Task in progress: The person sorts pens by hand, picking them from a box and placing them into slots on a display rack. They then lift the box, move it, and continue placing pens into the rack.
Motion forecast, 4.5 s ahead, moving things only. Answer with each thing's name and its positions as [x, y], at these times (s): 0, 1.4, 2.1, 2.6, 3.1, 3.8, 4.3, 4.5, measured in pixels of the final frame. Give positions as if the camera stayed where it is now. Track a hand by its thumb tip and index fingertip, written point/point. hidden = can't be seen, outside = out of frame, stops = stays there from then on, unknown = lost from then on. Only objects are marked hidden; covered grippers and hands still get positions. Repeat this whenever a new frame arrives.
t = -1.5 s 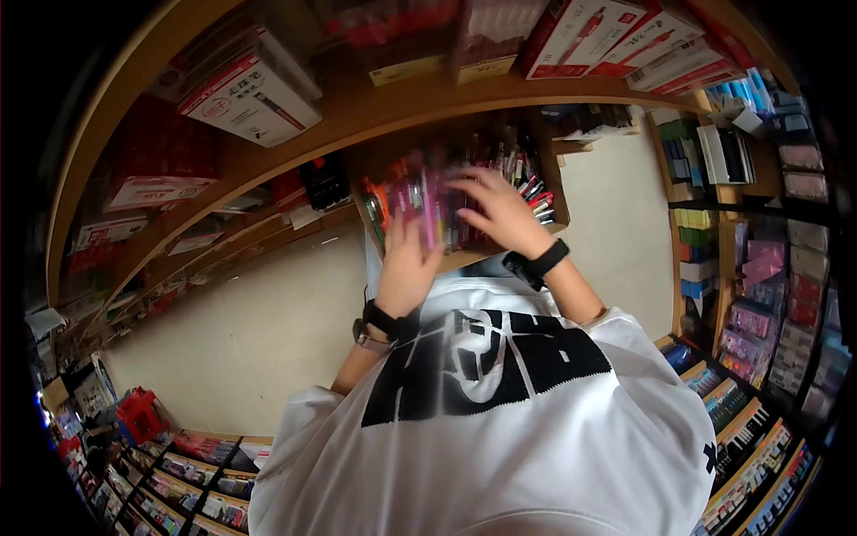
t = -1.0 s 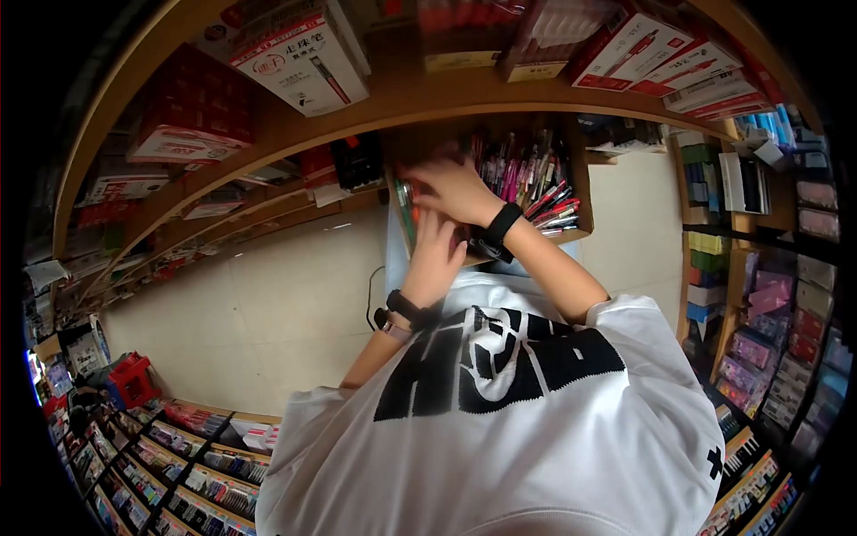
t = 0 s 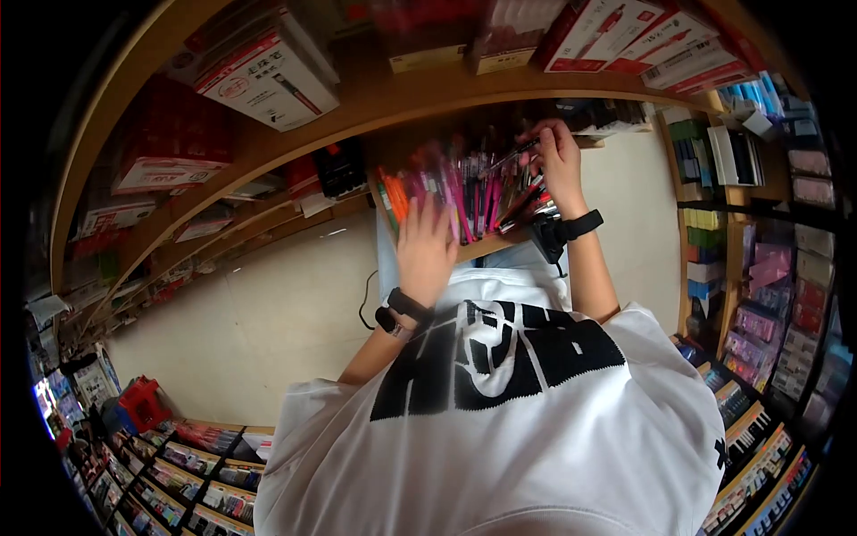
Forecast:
left hand: [457, 235]/[447, 203] [461, 226]/[452, 227] [496, 238]/[491, 206] [492, 241]/[484, 213] [487, 240]/[478, 210] stops
right hand: [540, 124]/[530, 126] [510, 199]/[496, 194] [496, 209]/[488, 182] [541, 181]/[538, 160] [521, 145]/[528, 118] [513, 131]/[520, 129] [516, 144]/[514, 137] [507, 155]/[511, 146]

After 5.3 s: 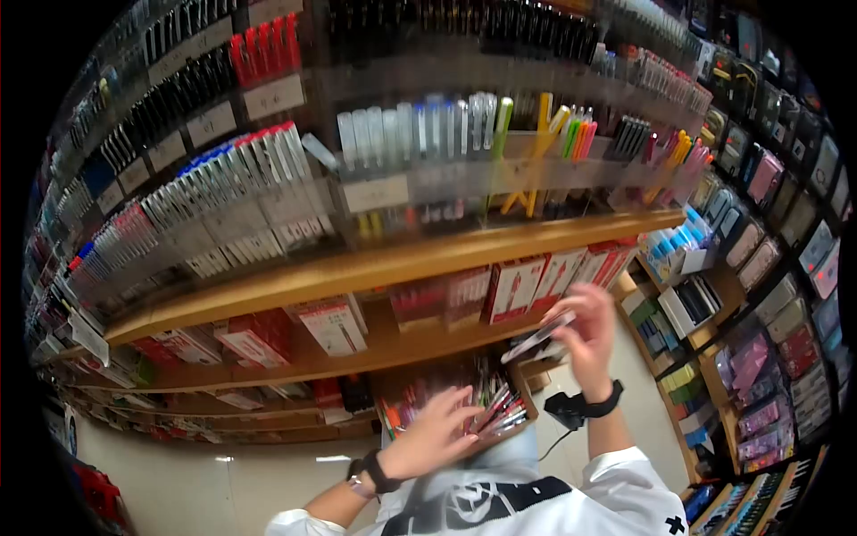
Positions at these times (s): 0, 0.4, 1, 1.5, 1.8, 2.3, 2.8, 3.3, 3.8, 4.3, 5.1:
white pen with clear cap: [538, 338] [558, 25] [474, 44] [427, 35] [427, 39] [437, 77] [450, 123] hidden hidden hidden hidden
left hand: [474, 437]/[481, 407] [419, 212]/[433, 167] [437, 136]/[429, 99] [434, 139]/[408, 101] [437, 139]/[402, 99] [438, 137]/[403, 97] [442, 138]/[421, 88] [437, 141]/[423, 91] [441, 138]/[426, 92] [429, 146]/[412, 103] [425, 378]/[432, 363]
right hand: [551, 324]/[570, 285] outside [476, 4]/outside outside outside [421, 50]/[432, 25] [434, 65]/[455, 68] [447, 87]/[454, 96] [453, 105]/[440, 97] [507, 95]/[502, 91] [530, 342]/[525, 333]

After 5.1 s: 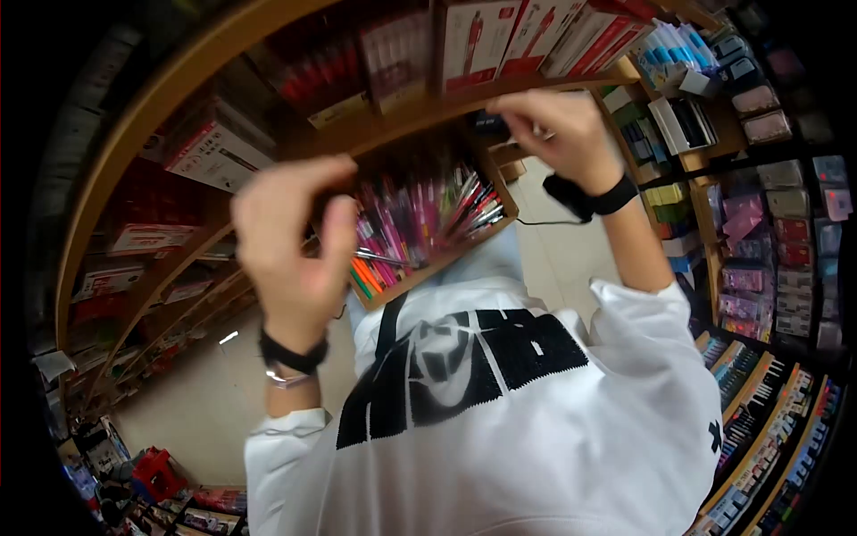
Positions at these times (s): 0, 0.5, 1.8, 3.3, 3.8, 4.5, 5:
white and pink pen with clear cap: hidden hidden [472, 209] hidden [524, 10] hidden hidden
left hand: [331, 195]/[338, 165] [416, 250]/[414, 246] [443, 276]/[432, 260] [435, 216]/[432, 194] [493, 84]/[472, 44] unknown
right hand: [506, 117]/[497, 103] [468, 181]/[476, 173] [485, 193]/[490, 188] [427, 228]/[417, 202] unknown

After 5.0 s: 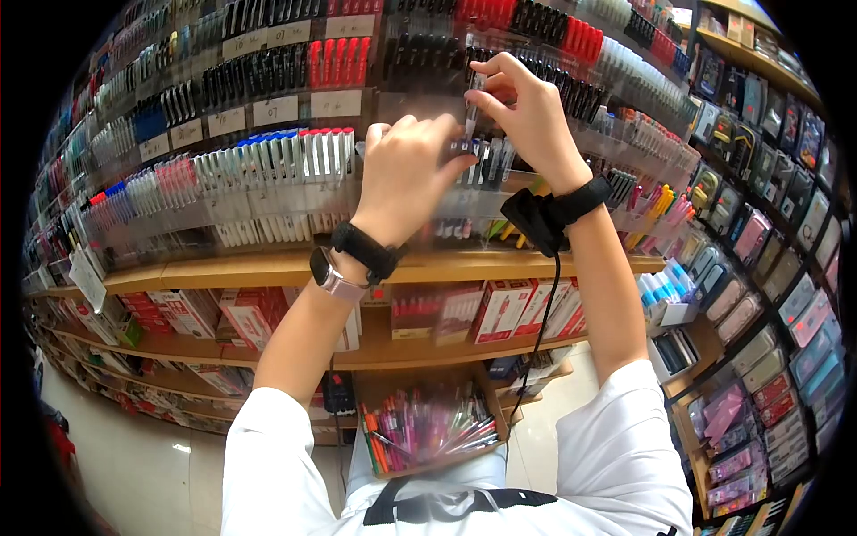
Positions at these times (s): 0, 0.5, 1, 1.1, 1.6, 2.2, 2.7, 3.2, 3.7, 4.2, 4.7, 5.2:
white and pink pen with clear cap: [473, 109] [467, 141] [469, 137] [473, 111] [468, 89] [452, 110] [479, 89] [474, 95] [521, 91] [500, 108] [453, 115] [453, 112]
left hand: [471, 156]/[454, 132] [468, 158]/[458, 135] [465, 154]/[452, 133] [464, 154]/[448, 132] [441, 162]/[429, 134] [432, 165]/[423, 137] [431, 169]/[425, 136] [405, 197]/[409, 126] [395, 259]/[397, 188] [403, 288]/[408, 229] [393, 274]/[404, 210] [394, 265]/[407, 206]
right hand: [469, 94]/[476, 72] [467, 103]/[471, 95] [468, 98]/[476, 89] [479, 73]/[485, 63] [484, 40]/[485, 31] [462, 64]/[460, 58] [504, 33]/[501, 29] [495, 52]/[494, 46] [552, 41]/[566, 43] [522, 63]/[547, 54] [462, 79]/[470, 74] [463, 85]/[467, 69]

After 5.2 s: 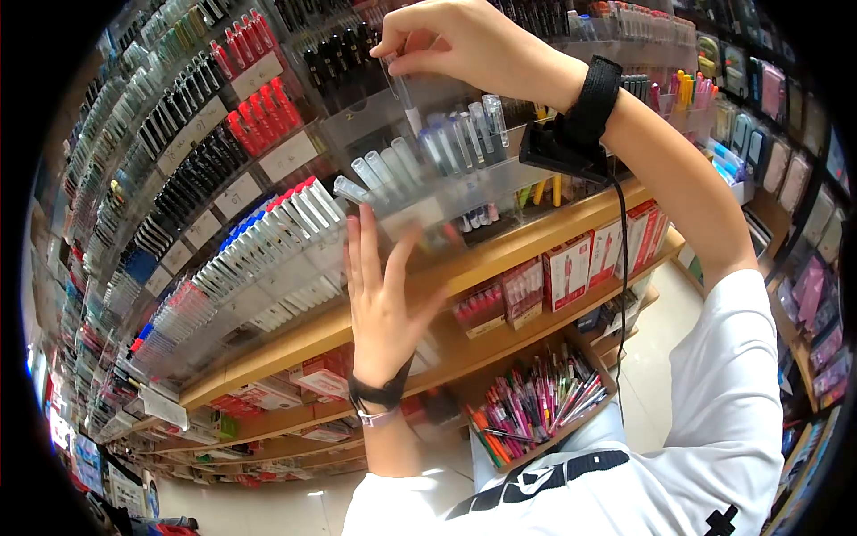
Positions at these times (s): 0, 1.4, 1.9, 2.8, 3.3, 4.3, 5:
white and pink pen with clear cap: [406, 102] [482, 117] hidden hidden hidden hidden hidden
right hand: [400, 67]/[393, 49] [466, 80]/[465, 67] [475, 69]/[457, 64] [486, 99]/[482, 88] [493, 107]/[485, 82] [587, 185]/[592, 167] [552, 244]/[572, 229]

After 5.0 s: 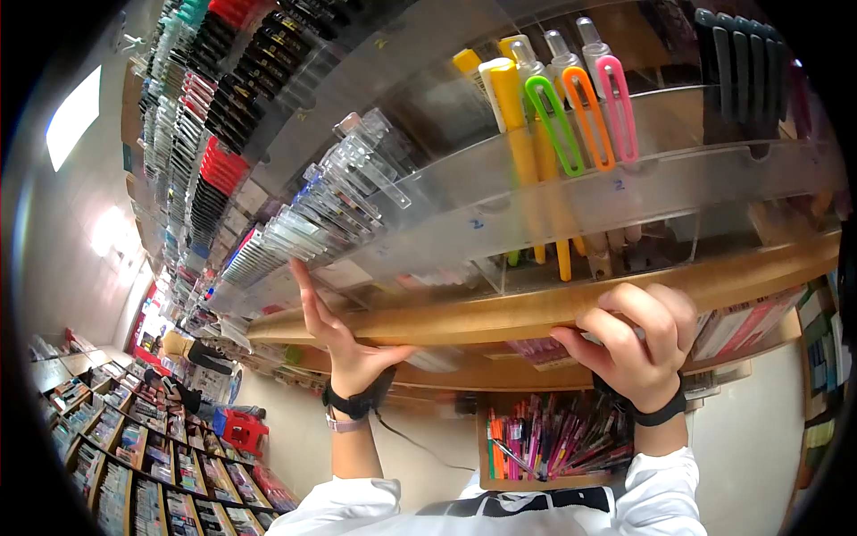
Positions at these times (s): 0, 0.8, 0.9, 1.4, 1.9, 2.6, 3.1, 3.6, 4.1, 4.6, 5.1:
white and pink pen with clear cap: hidden hidden hidden hidden hidden hidden hidden hidden hidden [372, 179] [310, 68]
dark pen with clear cap: hidden hidden hidden hidden [327, 187] [229, 78] [308, 214] hidden hidden hidden hidden
left hand: [427, 348]/[298, 280] [417, 346]/[317, 276] [414, 346]/[318, 276] [417, 343]/[325, 274] unknown
right hand: [559, 322]/[580, 322] [550, 307]/[558, 310] [481, 283]/[460, 284] [287, 159]/[298, 143] [285, 145]/[302, 123] [155, 30]/[175, 1] [222, 111]/[217, 57] [533, 442]/[520, 420] [351, 108]/[350, 95] [335, 115]/[339, 116] outside/[236, 0]

